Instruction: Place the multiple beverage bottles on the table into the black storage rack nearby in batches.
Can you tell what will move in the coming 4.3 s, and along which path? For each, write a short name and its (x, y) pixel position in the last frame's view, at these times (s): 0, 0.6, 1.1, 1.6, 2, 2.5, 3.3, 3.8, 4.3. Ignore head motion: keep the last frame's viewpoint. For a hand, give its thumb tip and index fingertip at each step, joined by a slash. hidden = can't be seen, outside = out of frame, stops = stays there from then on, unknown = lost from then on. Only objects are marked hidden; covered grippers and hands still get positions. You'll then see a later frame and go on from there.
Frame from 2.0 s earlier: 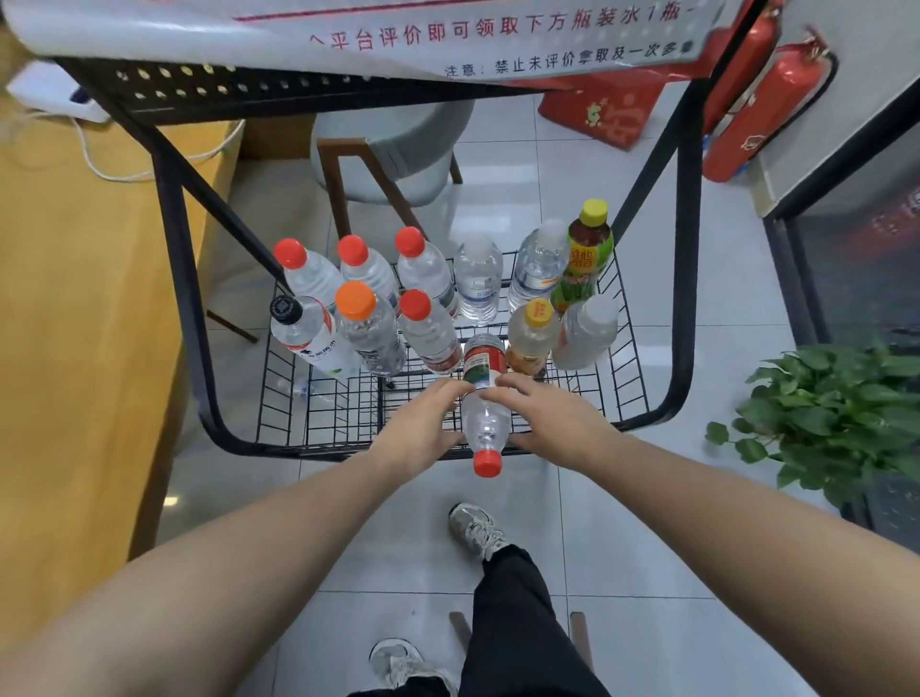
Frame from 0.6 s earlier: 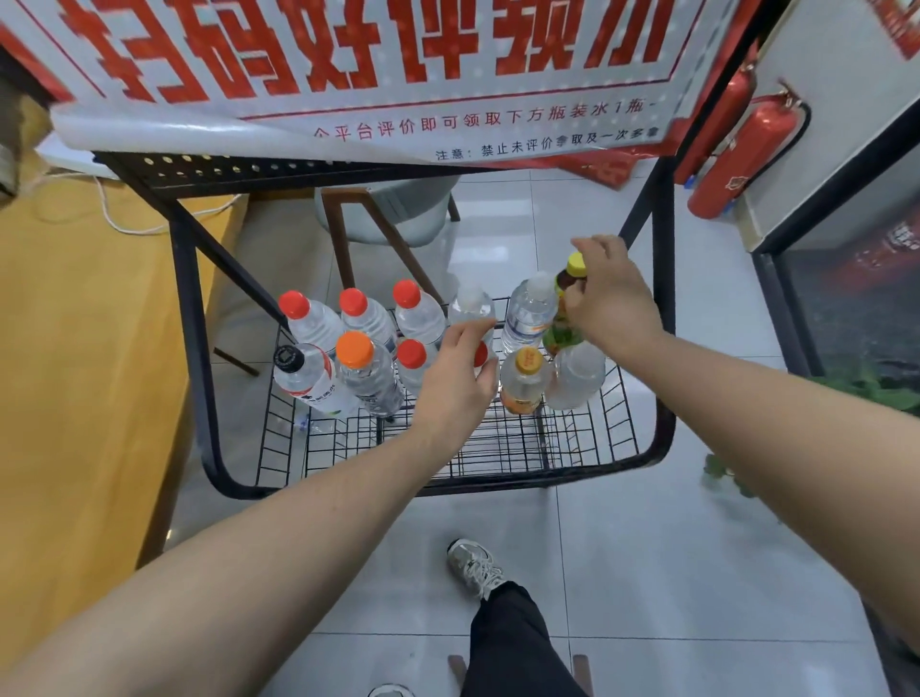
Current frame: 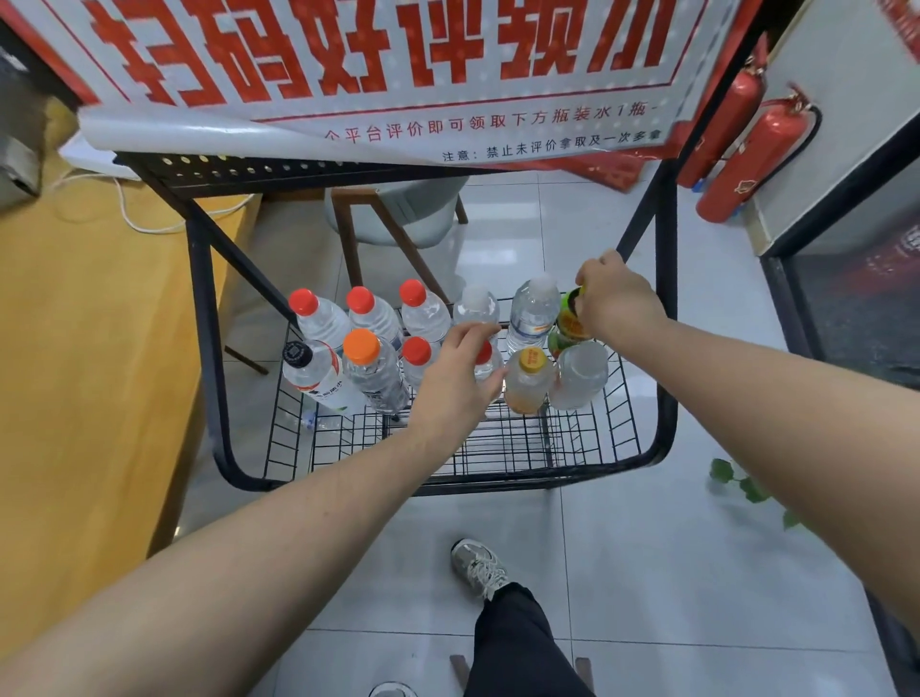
clear soda bottle with black cap and orange-blue label: hidden hidden hidden hidden hidden outside outside outside (180, 561)
left hand: (507, 364)/(496, 323) (503, 365)/(494, 321) (501, 359)/(492, 315) (466, 356)/(461, 316) (188, 450)/(162, 445) outside outside outside (275, 519)/(207, 478)
right hand: (597, 296)/(590, 283) (601, 297)/(588, 274) (604, 298)/(588, 262) (530, 289)/(534, 274) (223, 409)/(230, 403) outside outside (46, 635)/(63, 607) (358, 488)/(363, 481)

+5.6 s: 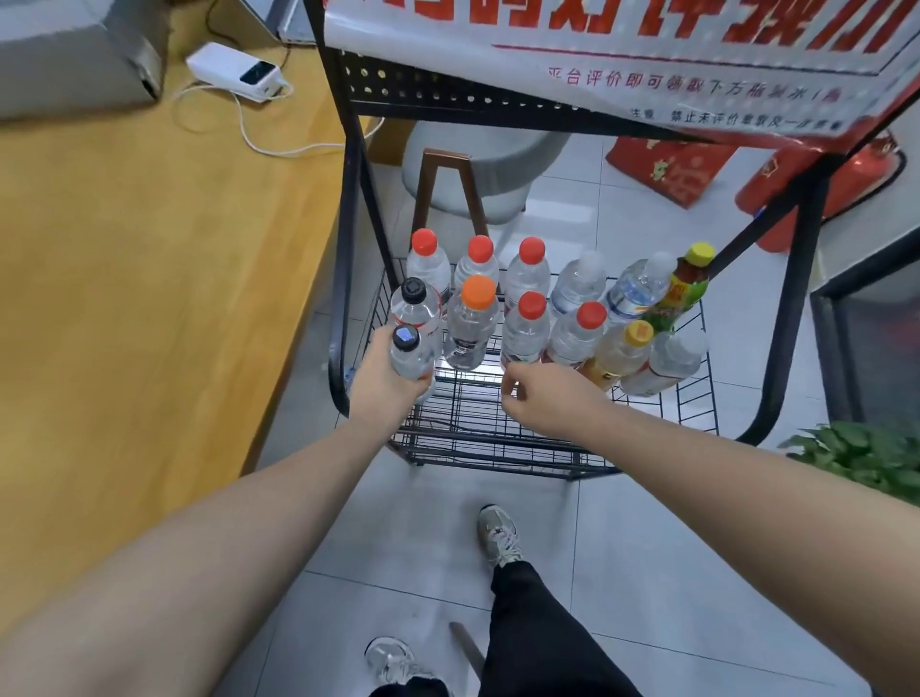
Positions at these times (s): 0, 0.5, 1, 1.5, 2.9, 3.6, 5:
clear soda bottle with black cap and orange-blue label: (413, 362) (403, 367) (403, 367) (397, 372) (432, 374) (435, 364) (430, 371)
left hand: (433, 374)/(411, 337) (423, 378)/(398, 349) (427, 382)/(399, 340) (429, 377)/(384, 334) (461, 379)/(444, 338) (462, 364)/(438, 334) (455, 374)/(435, 347)

